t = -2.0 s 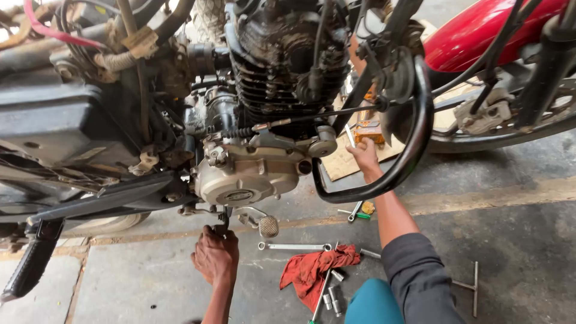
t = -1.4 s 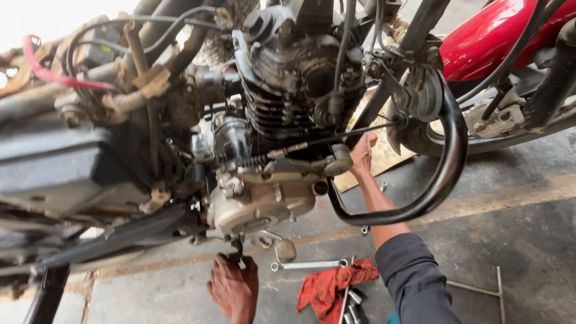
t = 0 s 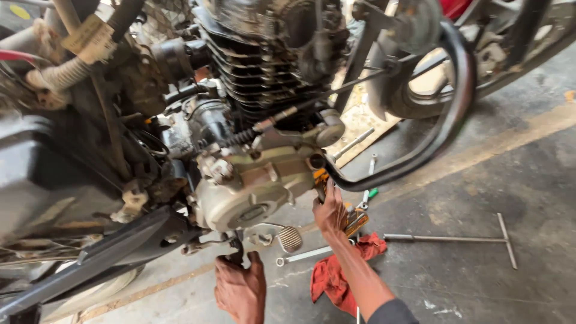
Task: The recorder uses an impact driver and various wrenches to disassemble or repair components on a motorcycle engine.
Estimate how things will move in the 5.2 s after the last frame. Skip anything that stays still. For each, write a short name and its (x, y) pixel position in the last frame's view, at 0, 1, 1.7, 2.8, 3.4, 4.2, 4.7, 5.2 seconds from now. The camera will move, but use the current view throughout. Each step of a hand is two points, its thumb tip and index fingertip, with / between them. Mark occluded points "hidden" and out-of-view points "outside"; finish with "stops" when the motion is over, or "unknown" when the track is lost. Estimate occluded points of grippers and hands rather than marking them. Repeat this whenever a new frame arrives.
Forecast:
orange cordless impact driver with socket extension: (340, 207) hidden outside (308, 309) (301, 278) (285, 319) (292, 319) (299, 311)
left hand: (254, 253)/(235, 262) outside (287, 291)/(318, 307) (240, 227)/(251, 240) (240, 217)/(250, 223) (228, 238)/(250, 243) (237, 236)/(253, 239) (235, 236)/(255, 244)

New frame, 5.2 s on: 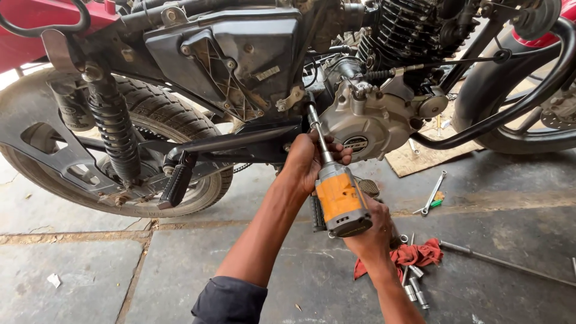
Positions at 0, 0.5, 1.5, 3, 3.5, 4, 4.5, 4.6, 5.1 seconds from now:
orange cordless impact driver with socket extension: (343, 200) (346, 189) (327, 195) (342, 207) stops
right hand: (335, 213)/(346, 197) (349, 210)/(357, 177) (341, 215)/(355, 172) (342, 228)/(356, 204) (342, 231)/(354, 197) (344, 228)/(355, 203) stops

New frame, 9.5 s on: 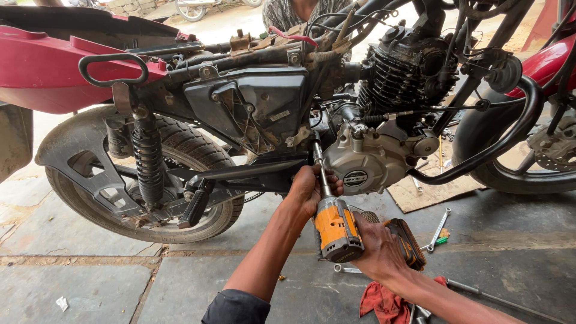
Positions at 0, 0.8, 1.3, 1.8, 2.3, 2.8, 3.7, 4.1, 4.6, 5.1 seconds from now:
right hand: (339, 245)/(346, 223) (341, 247)/(348, 221) (344, 247)/(353, 224) (343, 250)/(351, 221) (344, 249)/(353, 227) (344, 251)/(358, 230) (341, 257)/(351, 219) (341, 259)/(352, 223) (340, 257)/(351, 224) (341, 251)/(360, 231)

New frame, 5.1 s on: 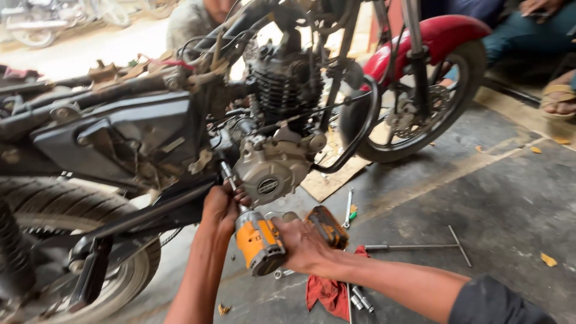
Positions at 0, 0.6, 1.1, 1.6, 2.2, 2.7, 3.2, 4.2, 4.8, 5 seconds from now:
right hand: (267, 260)/(279, 235) (257, 258)/(262, 246) (256, 271)/(260, 248) (268, 273)/(271, 246) (268, 274)/(270, 250) (268, 276)/(271, 252) (271, 276)/(274, 249) (265, 274)/(268, 246) (254, 266)/(257, 255) (253, 265)/(257, 251)

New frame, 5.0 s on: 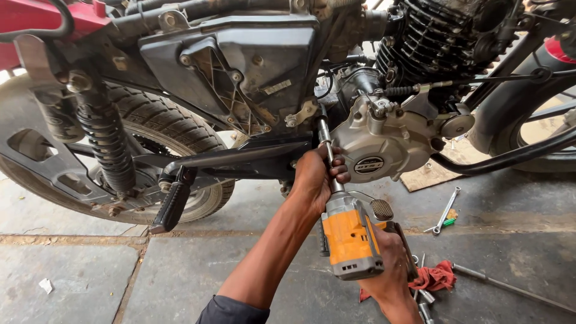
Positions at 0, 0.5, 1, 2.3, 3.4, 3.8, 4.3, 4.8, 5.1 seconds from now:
orange cordless impact driver with socket extension: (352, 237) (352, 235) (354, 234) outside (518, 323) (496, 280) (483, 272) (494, 274) (477, 274)
left hand: (331, 149)/(336, 149) (329, 146)/(335, 148) (322, 145)/(333, 143) (405, 173)/(419, 201) (475, 225)/(477, 232) (467, 196)/(465, 205) (410, 235)/(409, 238) (403, 315)/(394, 305) (414, 239)/(407, 240)
right hand: (340, 249)/(349, 235) (341, 251)/(349, 235) (345, 244)/(354, 230) (388, 310)/(391, 283) outside/(507, 285) (476, 285)/(480, 273) (483, 266)/(487, 245) (489, 266)/(486, 251) (474, 266)/(471, 253)

